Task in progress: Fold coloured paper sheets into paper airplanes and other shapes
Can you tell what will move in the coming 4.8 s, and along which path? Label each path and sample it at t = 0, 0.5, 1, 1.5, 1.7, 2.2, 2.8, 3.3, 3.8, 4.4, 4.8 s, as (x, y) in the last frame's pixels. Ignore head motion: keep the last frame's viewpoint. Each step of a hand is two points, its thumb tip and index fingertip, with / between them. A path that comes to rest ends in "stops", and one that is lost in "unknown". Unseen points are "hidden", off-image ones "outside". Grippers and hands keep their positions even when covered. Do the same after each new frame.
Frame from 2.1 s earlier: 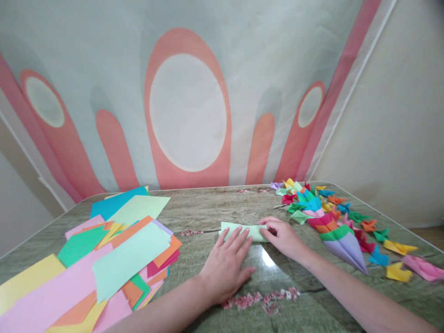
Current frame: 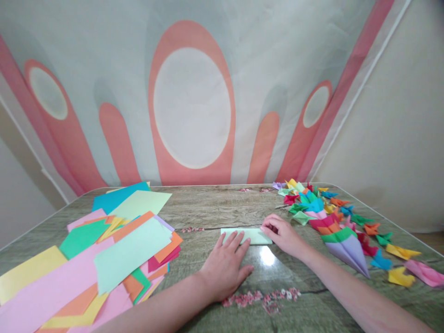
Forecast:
small pale green paper sheet: (248, 235) (247, 235) (247, 234) (247, 233) (247, 234) (244, 229) (242, 224) stops
right hand: (264, 228)/(264, 232) (267, 227)/(266, 231) (260, 245)/(252, 236) (259, 248)/(249, 241) (258, 248)/(249, 241) (259, 238)/(247, 234) (257, 241)/(242, 234) (258, 241)/(243, 236) (272, 236)/(264, 238) (261, 238)/(250, 234) (262, 238)/(249, 234)

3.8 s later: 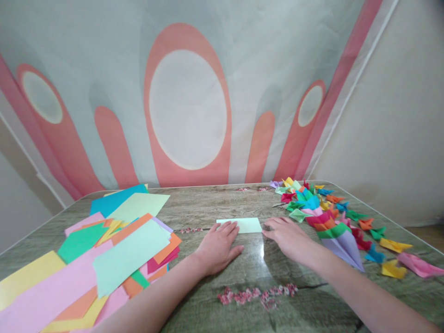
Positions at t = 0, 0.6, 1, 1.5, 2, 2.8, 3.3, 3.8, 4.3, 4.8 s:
small pale green paper sheet: (241, 225) (241, 224) (240, 224) (238, 226) (239, 226) (239, 224) (238, 224) (236, 227) (235, 232) (243, 229)
left hand: (243, 248)/(241, 229) (244, 249)/(244, 231) (242, 246)/(244, 234) (219, 251)/(221, 240) (218, 251)/(218, 244) (227, 230)/(224, 212) (228, 233)/(226, 218) (228, 239)/(223, 226) (225, 247)/(219, 235) (223, 239)/(233, 237)
right hand: (269, 234)/(262, 236) (259, 236)/(248, 233) (260, 236)/(247, 233) (261, 237)/(248, 233) (264, 231)/(261, 235) (264, 227)/(257, 219) (260, 230)/(256, 215) (259, 231)/(255, 217) (259, 231)/(255, 217) (265, 227)/(259, 226)

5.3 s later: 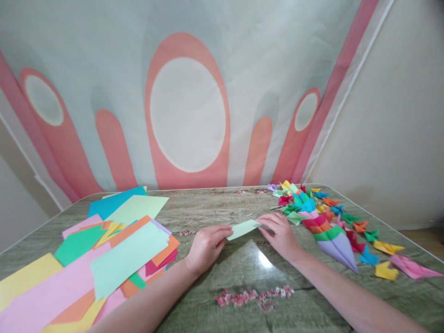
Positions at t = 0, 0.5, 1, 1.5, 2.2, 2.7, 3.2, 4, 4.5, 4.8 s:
left hand: (224, 238)/(235, 235) (229, 236)/(233, 226) (230, 234)/(231, 224) (230, 234)/(230, 225) (232, 235)/(232, 225) (233, 236)/(234, 226) (226, 229)/(229, 224) (225, 241)/(235, 240) (225, 245)/(236, 241) (227, 246)/(236, 239)
right hand: (262, 228)/(256, 223) (253, 242)/(243, 232) (255, 238)/(246, 228) (259, 232)/(257, 228) (257, 234)/(253, 233) (257, 234)/(251, 233) (258, 232)/(251, 231) (258, 233)/(251, 233) (250, 247)/(243, 241) (245, 254)/(239, 248)

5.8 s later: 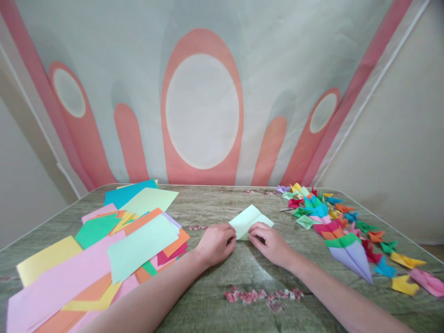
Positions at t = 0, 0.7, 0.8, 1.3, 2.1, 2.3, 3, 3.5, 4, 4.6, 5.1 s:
small pale green paper sheet: (248, 220) (248, 221) (248, 221) (248, 222) (247, 221) (246, 220) (246, 221) (246, 221) (246, 221) (241, 214) (243, 215)
left hand: (235, 239)/(236, 243) (246, 255)/(245, 237) (246, 255)/(245, 238) (246, 256)/(245, 242) (245, 257)/(244, 240) (247, 259)/(246, 242) (252, 262)/(247, 242) (252, 262)/(246, 243) (253, 261)/(246, 242) (248, 252)/(242, 234) (250, 249)/(243, 230)
right hand: (251, 237)/(251, 243) (251, 232)/(255, 239) (251, 232)/(255, 239) (252, 233)/(255, 237) (252, 232)/(252, 234) (254, 231)/(253, 234) (254, 231)/(255, 235) (254, 232)/(255, 235) (253, 231)/(255, 234) (249, 225)/(250, 227) (249, 225)/(250, 227)

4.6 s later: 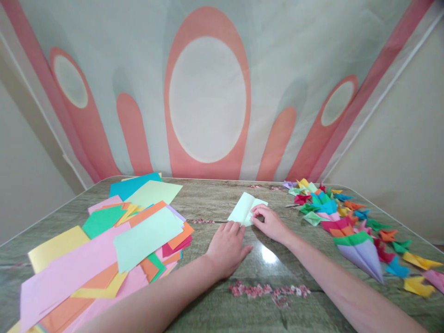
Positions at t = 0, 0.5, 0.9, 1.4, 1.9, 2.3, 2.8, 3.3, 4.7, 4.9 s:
left hand: (253, 247)/(247, 229) (255, 244)/(248, 224) (255, 245)/(248, 226) (255, 247)/(248, 227) (255, 248)/(249, 229) (255, 250)/(248, 229) (254, 251)/(250, 230) (258, 255)/(252, 230) (260, 255)/(251, 235) unknown
right hand: (253, 219)/(254, 221) (254, 219)/(255, 222) (254, 219)/(255, 222) (253, 220)/(255, 221) (253, 220)/(255, 221) (253, 220)/(255, 221) (253, 219)/(254, 221) (253, 219)/(254, 220) (258, 229)/(253, 230) (265, 227)/(261, 229)

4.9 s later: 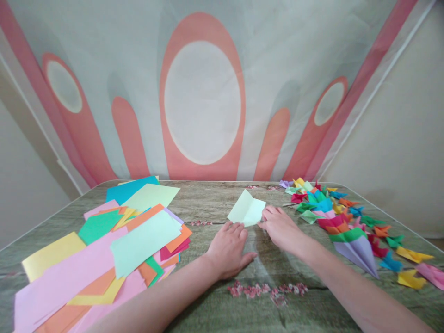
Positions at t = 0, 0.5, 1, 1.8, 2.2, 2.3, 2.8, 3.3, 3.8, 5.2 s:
small pale green paper sheet: (246, 209) (247, 208) (247, 207) (247, 208) (245, 210) (240, 211) (233, 215) (233, 210) stops
right hand: (263, 227)/(258, 229) (257, 228)/(254, 229) (255, 231)/(254, 229) (256, 229)/(252, 228) (255, 230)/(246, 224) (255, 228)/(248, 224) (251, 226)/(245, 222) (252, 226)/(246, 222) (258, 225)/(244, 222) (258, 233)/(241, 226)

